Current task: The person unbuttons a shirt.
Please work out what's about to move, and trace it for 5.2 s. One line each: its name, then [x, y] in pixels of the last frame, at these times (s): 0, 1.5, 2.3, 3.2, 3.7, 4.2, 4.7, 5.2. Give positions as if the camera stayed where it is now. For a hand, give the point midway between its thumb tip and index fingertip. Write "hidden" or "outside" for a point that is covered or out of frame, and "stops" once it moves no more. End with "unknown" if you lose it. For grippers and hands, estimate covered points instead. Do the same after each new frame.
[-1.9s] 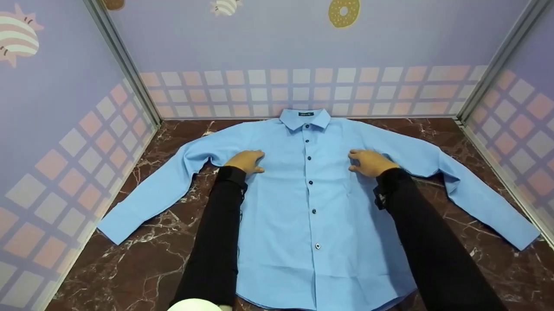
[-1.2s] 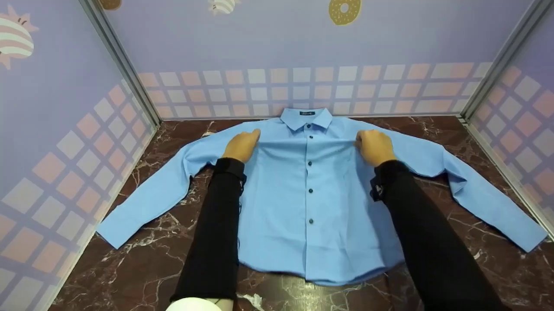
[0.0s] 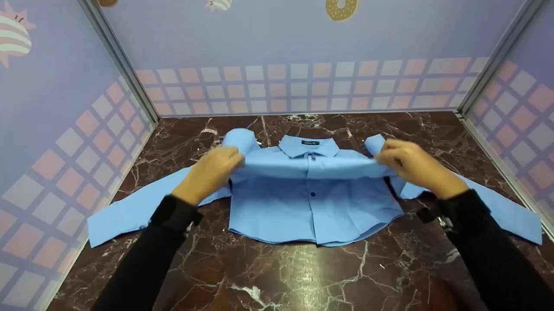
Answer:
light blue button-up shirt: [311, 177] [309, 192] [309, 192] [309, 187] [307, 193] stops
left hand: [238, 161] [262, 189] [279, 173] [302, 154] [301, 161] [304, 166] stops
right hand: [375, 159] [361, 188] [334, 178] [307, 186] [303, 168] [307, 171] stops

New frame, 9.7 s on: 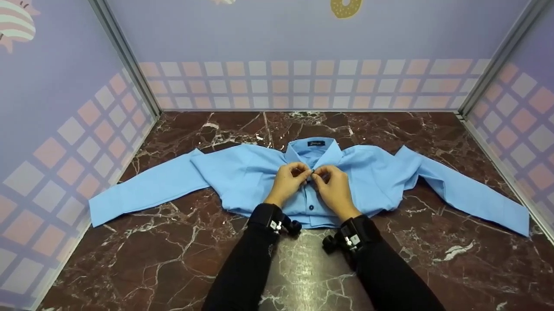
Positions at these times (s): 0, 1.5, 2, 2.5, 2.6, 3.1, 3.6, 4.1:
left hand: [308, 169] [309, 168] [307, 168] [288, 153] [283, 152] [292, 150] [313, 168] [307, 168]
right hand: [311, 171] [311, 171] [309, 167] [330, 158] [334, 158] [332, 155] [330, 153] [308, 167]

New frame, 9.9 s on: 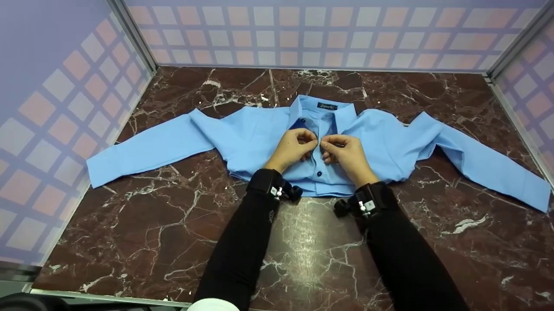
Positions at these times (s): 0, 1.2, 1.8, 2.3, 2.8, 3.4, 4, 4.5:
left hand: [315, 139] [321, 130] [316, 157] [314, 140] stops
right hand: [317, 138] [348, 119] [331, 125] [318, 136] [315, 141] [317, 144] stops

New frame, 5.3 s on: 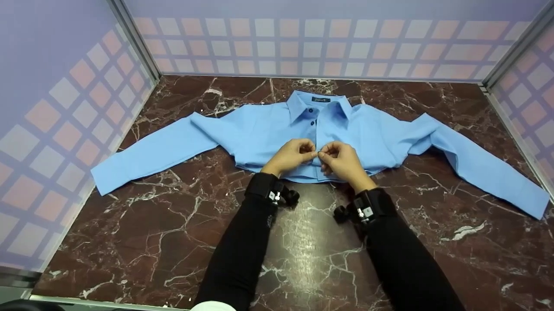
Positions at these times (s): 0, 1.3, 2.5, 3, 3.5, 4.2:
light blue button-up shirt: [316, 161] [316, 161] [319, 154] [317, 142] [332, 143] [324, 142]
left hand: [314, 151] [314, 148] [315, 140] [283, 117] [327, 152] [314, 118]
right hand: [317, 151] [317, 150] [322, 143] [346, 125] [340, 116] [335, 115]

